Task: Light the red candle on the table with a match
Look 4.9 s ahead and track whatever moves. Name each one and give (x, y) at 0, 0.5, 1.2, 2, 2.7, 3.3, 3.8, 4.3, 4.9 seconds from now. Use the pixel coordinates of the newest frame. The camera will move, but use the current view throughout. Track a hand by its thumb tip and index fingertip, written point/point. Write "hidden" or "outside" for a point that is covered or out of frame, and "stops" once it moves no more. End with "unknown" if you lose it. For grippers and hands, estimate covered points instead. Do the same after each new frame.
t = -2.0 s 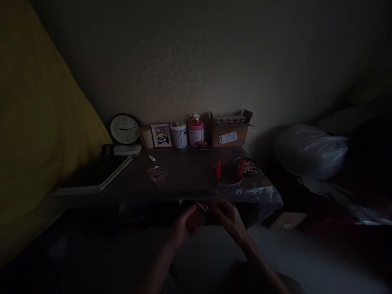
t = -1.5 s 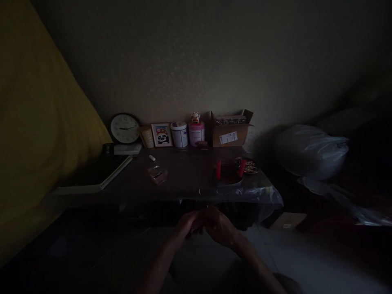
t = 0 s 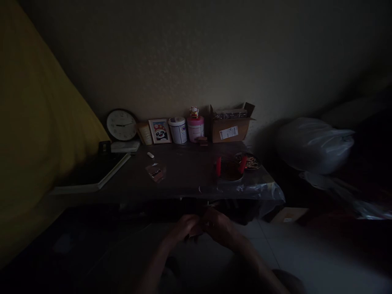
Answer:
small matchbox: (196, 230) (197, 230) (197, 212) (195, 211) (199, 210) (202, 207) stops
left hand: (200, 217)/(202, 226) (202, 217)/(200, 227) (195, 203)/(201, 201) (195, 200)/(200, 199) (197, 200)/(201, 199) (200, 204)/(203, 197) stops
right hand: (207, 225)/(201, 227) (208, 225)/(203, 228) (212, 205)/(209, 205) (195, 217)/(198, 220) (203, 210)/(203, 211) unknown

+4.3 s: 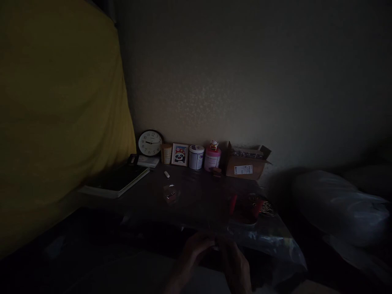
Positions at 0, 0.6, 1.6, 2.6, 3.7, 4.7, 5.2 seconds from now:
small matchbox: (213, 246) (216, 247) (213, 249) (216, 250) (221, 247) (215, 246) (201, 240)
left hand: (213, 241)/(216, 235) (213, 241)/(217, 235) (213, 244)/(215, 238) (218, 247)/(221, 239) (219, 240)/(220, 235) (216, 241)/(217, 236) (202, 239)/(201, 236)
right hand: (222, 246)/(218, 243) (222, 246)/(218, 244) (228, 251)/(222, 248) (229, 252)/(223, 246) (239, 247)/(231, 242) (243, 251)/(237, 247) (252, 237)/(248, 233)

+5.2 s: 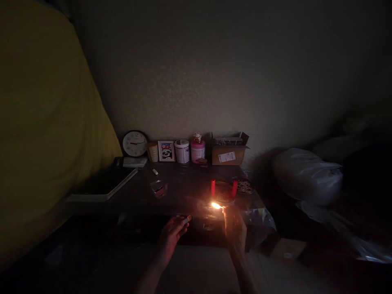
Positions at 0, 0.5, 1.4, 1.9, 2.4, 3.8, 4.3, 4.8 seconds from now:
small matchbox: (184, 221) (174, 222) stops
wooden matchstick: (220, 207) (226, 206) (222, 197) (220, 189) (219, 184) hidden (216, 179) (217, 178)
left hand: (184, 220)/(184, 218) (173, 223)/(174, 221) stops
right hand: (227, 211)/(224, 209) (230, 210)/(228, 210) (226, 200)/(225, 201) (224, 191)/(224, 191) (224, 186)/(225, 187) unknown

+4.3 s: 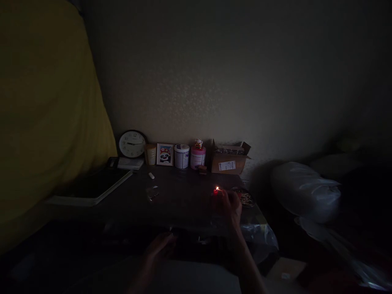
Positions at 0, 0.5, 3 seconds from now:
left hand: (170, 237)/(172, 233) (169, 237)/(171, 233) (183, 248)/(181, 246)
right hand: (224, 191)/(223, 194) (225, 191)/(224, 194) (190, 255)/(189, 250)

